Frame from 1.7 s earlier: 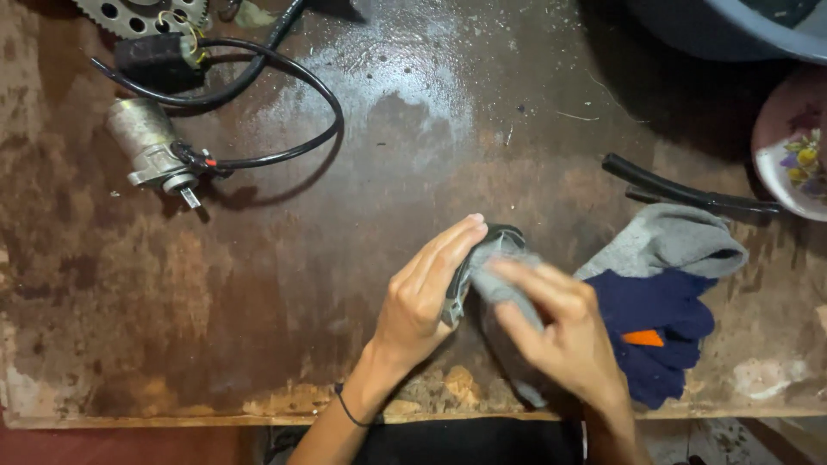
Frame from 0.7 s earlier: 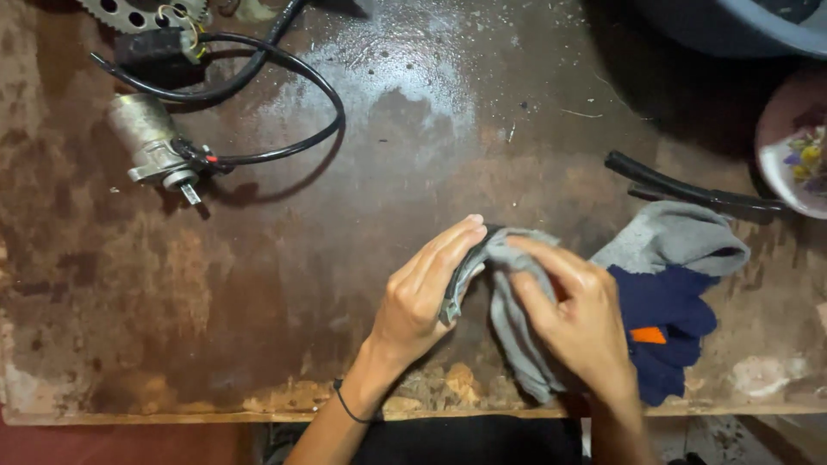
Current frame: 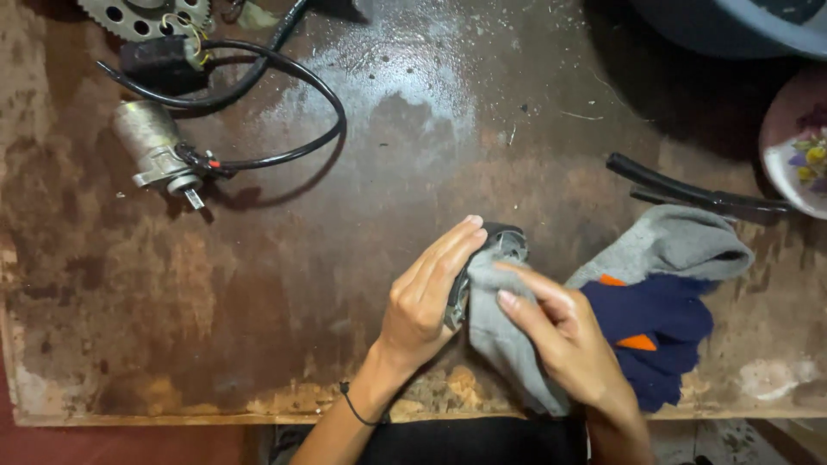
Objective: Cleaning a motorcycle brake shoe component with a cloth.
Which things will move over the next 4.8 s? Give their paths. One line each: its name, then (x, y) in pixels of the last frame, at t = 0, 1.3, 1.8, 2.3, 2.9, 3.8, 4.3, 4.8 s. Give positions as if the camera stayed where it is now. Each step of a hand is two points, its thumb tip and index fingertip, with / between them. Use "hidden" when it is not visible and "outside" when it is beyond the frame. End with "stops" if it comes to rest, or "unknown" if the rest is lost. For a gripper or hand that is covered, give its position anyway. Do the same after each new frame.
curved metal brake shoe: (465, 271) (457, 265) (471, 261) (473, 266) (460, 264) (466, 265) (452, 270) (435, 285)
grey sock cleaning cloth: (501, 325) (497, 318) (492, 305) (517, 310) (526, 324) (516, 316) (536, 325) (559, 329)
left hand: (460, 274)/(476, 232) (463, 268)/(445, 260) (463, 270)/(449, 271) (472, 271)/(451, 275) (451, 268)/(440, 268) (459, 274)/(448, 273) (460, 274)/(442, 256) (406, 243)/(459, 217)
right hand: (511, 293)/(500, 265) (498, 304)/(493, 266) (500, 304)/(496, 262) (525, 266)/(529, 233) (526, 286)/(531, 252) (513, 270)/(512, 239) (549, 285)/(542, 256) (594, 296)/(581, 255)

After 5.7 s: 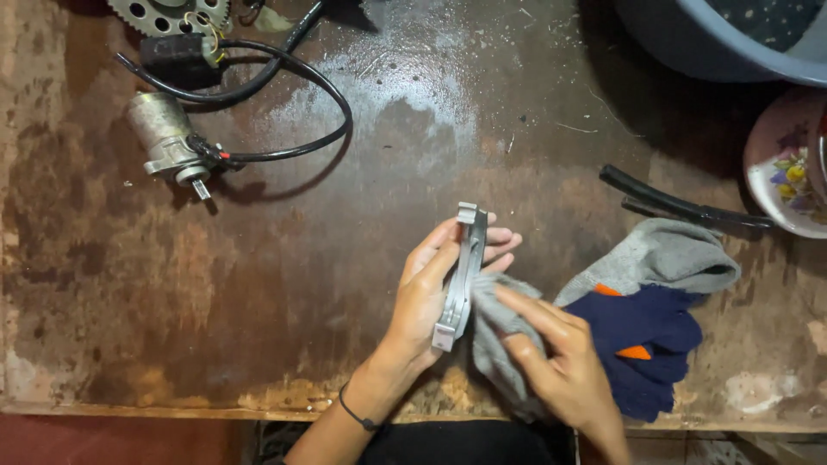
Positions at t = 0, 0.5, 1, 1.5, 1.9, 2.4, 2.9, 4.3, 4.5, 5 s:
curved metal brake shoe: (465, 274) (464, 280) (470, 292) (469, 298) (468, 288) (467, 286) (476, 248) (464, 268) stops
grey sock cleaning cloth: (500, 338) (492, 341) (505, 333) (508, 326) (492, 361) (500, 319) (501, 325) (502, 338) (499, 343) (485, 340)
left hand: (455, 231)/(488, 219) (466, 227)/(495, 218) (473, 237)/(500, 231) (472, 245)/(498, 236) (478, 239)/(505, 229) (465, 246)/(491, 221) (470, 249)/(472, 222) (460, 295)/(485, 232) (457, 303)/(475, 218) (448, 298)/(481, 230)
right hand: (513, 334)/(503, 288) (498, 325)/(490, 285) (512, 310)/(499, 277) (523, 314)/(512, 279) (505, 369)/(471, 333) (508, 302)/(502, 262) (502, 289)/(502, 249) (499, 306)/(481, 275) (498, 314)/(476, 286) (488, 313)/(470, 284)

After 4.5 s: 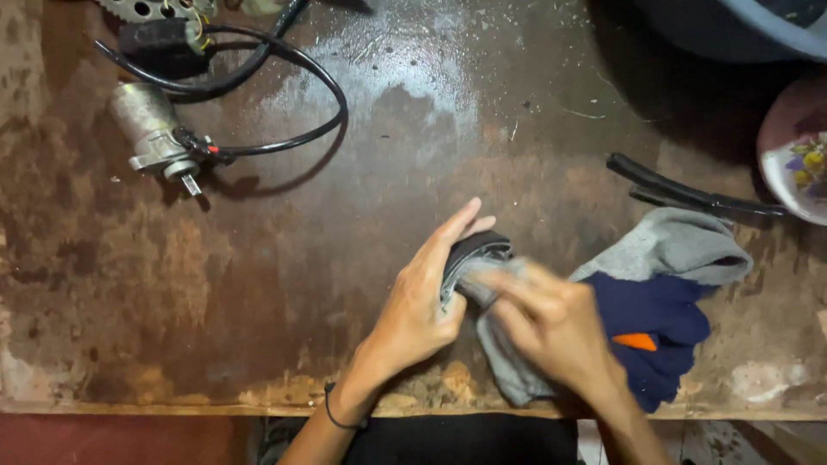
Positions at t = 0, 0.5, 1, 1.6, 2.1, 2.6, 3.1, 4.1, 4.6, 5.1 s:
curved metal brake shoe: (461, 254) (463, 250) (463, 228) (471, 258) (466, 266) (465, 273) (458, 273) (386, 294) (370, 287) (370, 287)
grey sock cleaning cloth: (498, 333) (483, 330) (492, 326) (488, 347) (481, 344) (471, 328) (646, 364) (496, 335) (557, 353) (530, 365)
left hand: (454, 293)/(472, 205) (445, 288)/(479, 218) (447, 325)/(420, 244) (442, 309)/(452, 245) (435, 301)/(445, 254) (444, 299)/(445, 251) (427, 301)/(417, 263) (431, 317)/(431, 281) (487, 322)/(470, 277) (531, 333)/(531, 313)
right hand: (496, 303)/(474, 275) (486, 302)/(468, 273) (503, 291)/(483, 258) (471, 313)/(447, 282) (470, 315)/(451, 278) (482, 344)/(455, 313) (750, 326)/(689, 293) (492, 315)/(468, 276) (601, 330)/(589, 295) (547, 348)/(555, 291)

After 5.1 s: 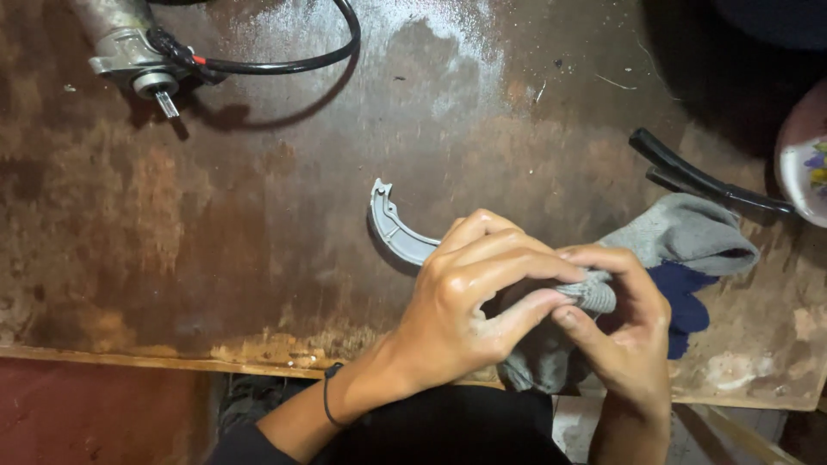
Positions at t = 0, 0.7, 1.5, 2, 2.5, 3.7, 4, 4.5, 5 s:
curved metal brake shoe: (406, 244) (406, 244) (406, 244) (418, 253) (437, 262) (455, 251) (458, 250) (464, 247) (471, 245)
grey sock cleaning cloth: (549, 333) (530, 315) (532, 315) (491, 292) (506, 313) (505, 315) (507, 316) (506, 298) (512, 315)
left hand: (561, 300)/(566, 279) (517, 293)/(514, 275) (466, 266)/(464, 219) (421, 276)/(430, 241) (433, 278)/(441, 258) (466, 286)/(469, 269) (468, 287)/(467, 269) (468, 282)/(466, 265) (473, 282)/(474, 256)
right hand: (564, 316)/(575, 256) (520, 321)/(558, 277) (547, 277)/(561, 257) (488, 281)/(476, 242) (497, 270)/(502, 236) (497, 265)/(541, 264) (496, 268)/(542, 270) (506, 259)/(519, 235) (506, 284)/(509, 245)

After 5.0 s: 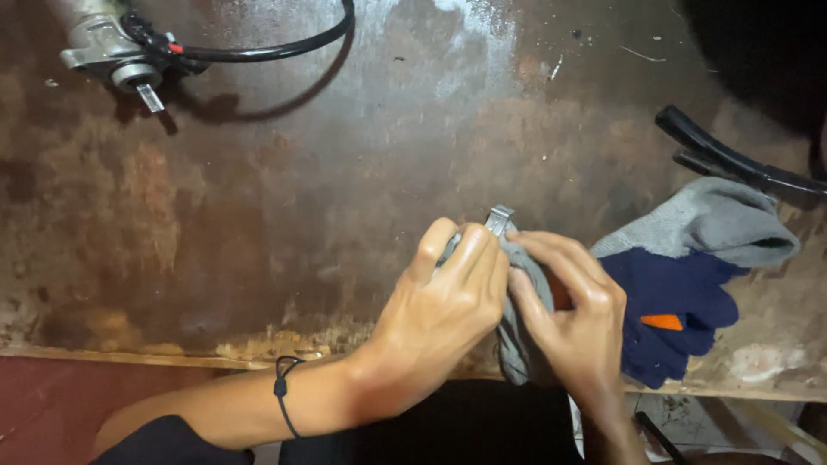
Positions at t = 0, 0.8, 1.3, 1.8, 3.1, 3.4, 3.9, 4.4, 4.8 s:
curved metal brake shoe: (474, 240) (476, 240) (478, 247) (452, 249) (457, 256) (457, 256) (462, 252) (473, 251) (500, 226)
grey sock cleaning cloth: (519, 310) (522, 288) (557, 287) (558, 287) (548, 290) (543, 289) (515, 295) (511, 300) (516, 304)
left hand: (478, 276)/(478, 249) (477, 273)/(475, 256) (454, 264)/(465, 244) (452, 277)/(453, 235) (393, 279)/(376, 189) (407, 280)/(391, 199) (427, 277)/(424, 236) (438, 283)/(447, 244) (469, 293)/(472, 244)
right hand: (513, 277)/(516, 235) (505, 282)/(510, 245) (573, 218)/(591, 206) (581, 221)/(596, 205) (568, 227)/(577, 208) (564, 229)/(575, 207) (528, 259)/(538, 231) (523, 265)/(526, 235) (511, 265)/(523, 239)

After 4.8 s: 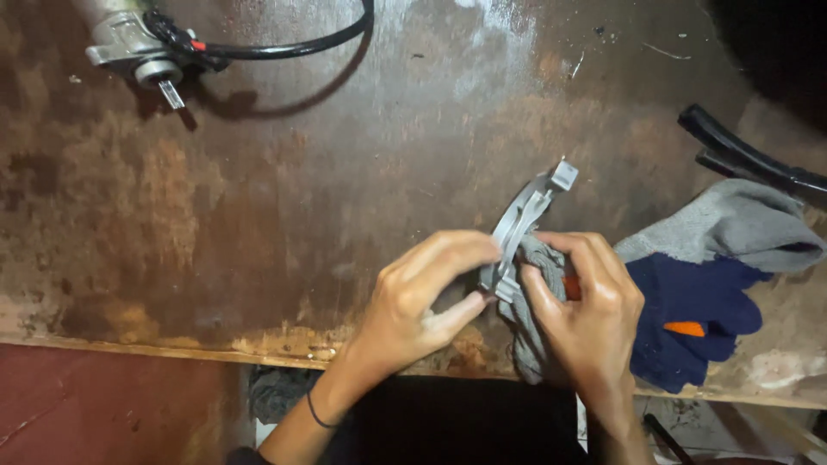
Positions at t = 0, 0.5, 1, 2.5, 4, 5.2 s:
curved metal brake shoe: (518, 226) (509, 214) (489, 229) (507, 215) (508, 224) (484, 254)
grey sock cleaning cloth: (532, 305) (555, 300) (539, 289) (532, 293) (528, 284) (510, 288)
left hand: (485, 294)/(489, 245) (482, 278)/(471, 237) (468, 250)/(447, 221) (460, 216)/(497, 226) (461, 233)/(503, 233) (388, 215)/(472, 255)
right hand: (528, 265)/(542, 238) (552, 266)/(559, 235) (548, 226)/(551, 193) (518, 236)/(528, 214) (534, 230)/(548, 208) (515, 295)/(518, 266)

